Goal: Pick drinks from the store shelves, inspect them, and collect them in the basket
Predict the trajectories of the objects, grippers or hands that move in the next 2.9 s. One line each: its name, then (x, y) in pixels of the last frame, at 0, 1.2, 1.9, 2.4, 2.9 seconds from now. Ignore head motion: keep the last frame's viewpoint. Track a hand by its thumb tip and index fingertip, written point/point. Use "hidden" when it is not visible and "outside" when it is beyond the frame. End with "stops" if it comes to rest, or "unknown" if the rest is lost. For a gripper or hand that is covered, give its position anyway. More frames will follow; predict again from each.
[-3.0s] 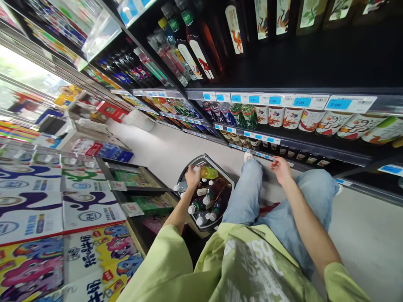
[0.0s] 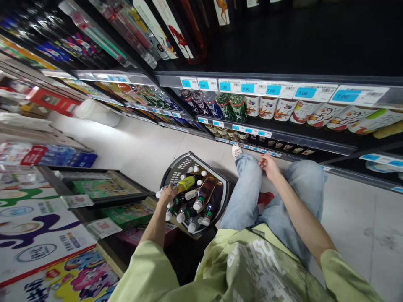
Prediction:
left hand: (177, 187)/(175, 186) (256, 161)/(252, 156) (252, 164)/(251, 159) (242, 162)/(242, 156) (232, 155)/(233, 154)
right hand: (260, 156)/(262, 156) (252, 152)/(251, 152) (248, 157)/(245, 157) (241, 167)/(240, 161) (266, 169)/(265, 164)

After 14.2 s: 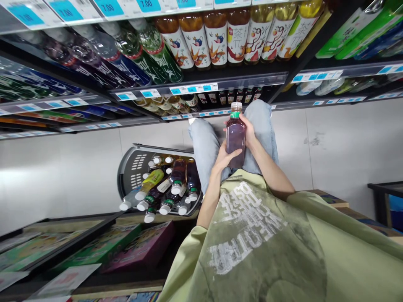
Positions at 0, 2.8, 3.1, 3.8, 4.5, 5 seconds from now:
left hand: (241, 150)/(235, 141) (228, 138)/(232, 143) (237, 142)/(233, 141) (234, 143)/(233, 139) (223, 136)/(235, 137) (221, 135)/(235, 137)

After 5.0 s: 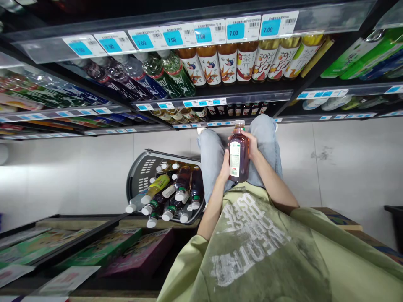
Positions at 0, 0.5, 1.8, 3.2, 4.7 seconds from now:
left hand: (227, 146)/(240, 148) (228, 148)/(239, 150) (245, 161)/(235, 149) (238, 153)/(236, 151) (241, 157)/(237, 150)

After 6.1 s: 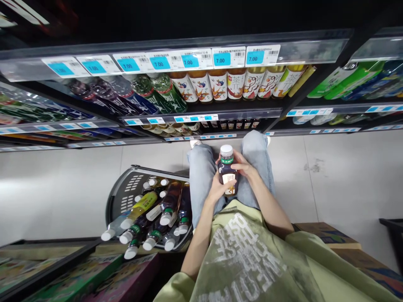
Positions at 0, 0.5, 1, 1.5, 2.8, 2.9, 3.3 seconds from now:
dark tea bottle with camel label: (229, 174) (228, 175) (228, 175) (228, 174) (228, 166) (227, 167) (227, 170)
left hand: (236, 180)/(229, 170) (236, 180)/(229, 169) (235, 178)/(228, 168) (235, 177)/(228, 167) (236, 179)/(223, 163) stops
right hand: (231, 168)/(223, 155) (230, 163)/(222, 155) (227, 162)/(220, 154) (225, 159)/(223, 156) (226, 147)/(225, 149) (225, 148)/(223, 149) (226, 151)/(224, 150)

